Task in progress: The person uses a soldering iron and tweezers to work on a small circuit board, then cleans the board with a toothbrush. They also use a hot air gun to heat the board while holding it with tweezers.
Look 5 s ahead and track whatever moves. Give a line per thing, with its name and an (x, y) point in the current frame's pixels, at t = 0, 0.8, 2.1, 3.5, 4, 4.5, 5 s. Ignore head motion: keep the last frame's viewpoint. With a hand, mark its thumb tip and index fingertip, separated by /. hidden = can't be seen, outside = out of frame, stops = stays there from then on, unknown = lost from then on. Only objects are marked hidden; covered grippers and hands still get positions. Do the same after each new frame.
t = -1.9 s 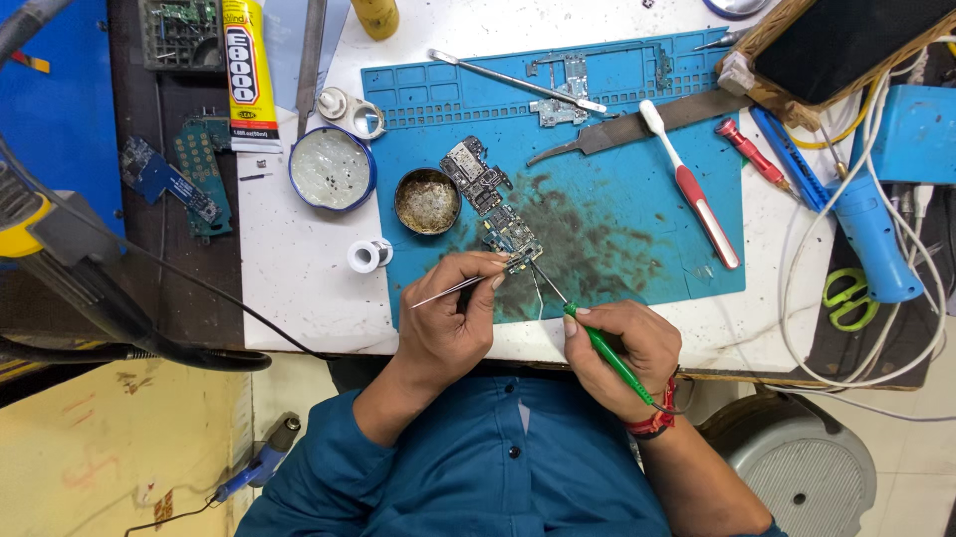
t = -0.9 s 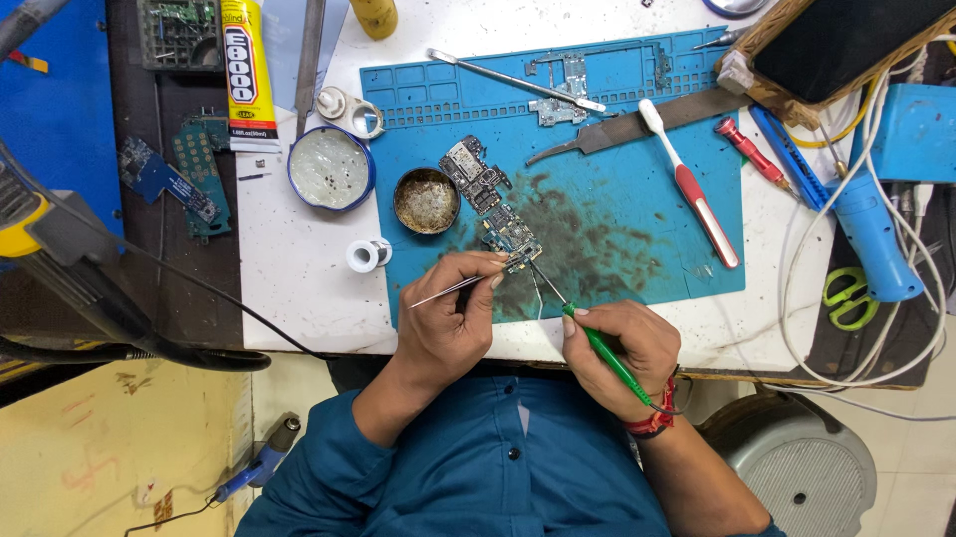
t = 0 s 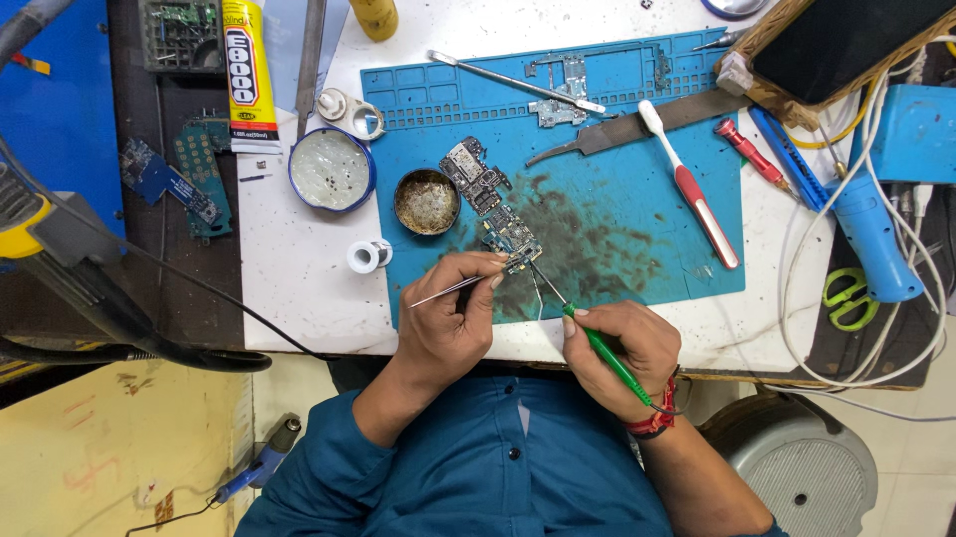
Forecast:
green soldering iron: (599, 343) (599, 343) (595, 347) (614, 344) (550, 298) (622, 324) (592, 349)
metal tweezers: (459, 285) (458, 286) (457, 284) (429, 263) (409, 265) (446, 272) (457, 277)
small circuit board with white wire: (509, 236) (509, 236) (509, 236) (509, 236) (521, 235) (547, 245) (547, 245)
left hand: (498, 273)/(492, 266) (495, 273)/(490, 266) (494, 270)/(490, 265) (473, 257)/(470, 246) (440, 262)/(431, 250) (484, 265)/(480, 259) (493, 269)/(487, 261)
right hand: (569, 319)/(581, 312) (568, 319)/(580, 312) (566, 324)/(576, 316) (578, 307)/(574, 291) (520, 273)/(521, 247) (605, 305)/(606, 268) (563, 324)/(580, 321)

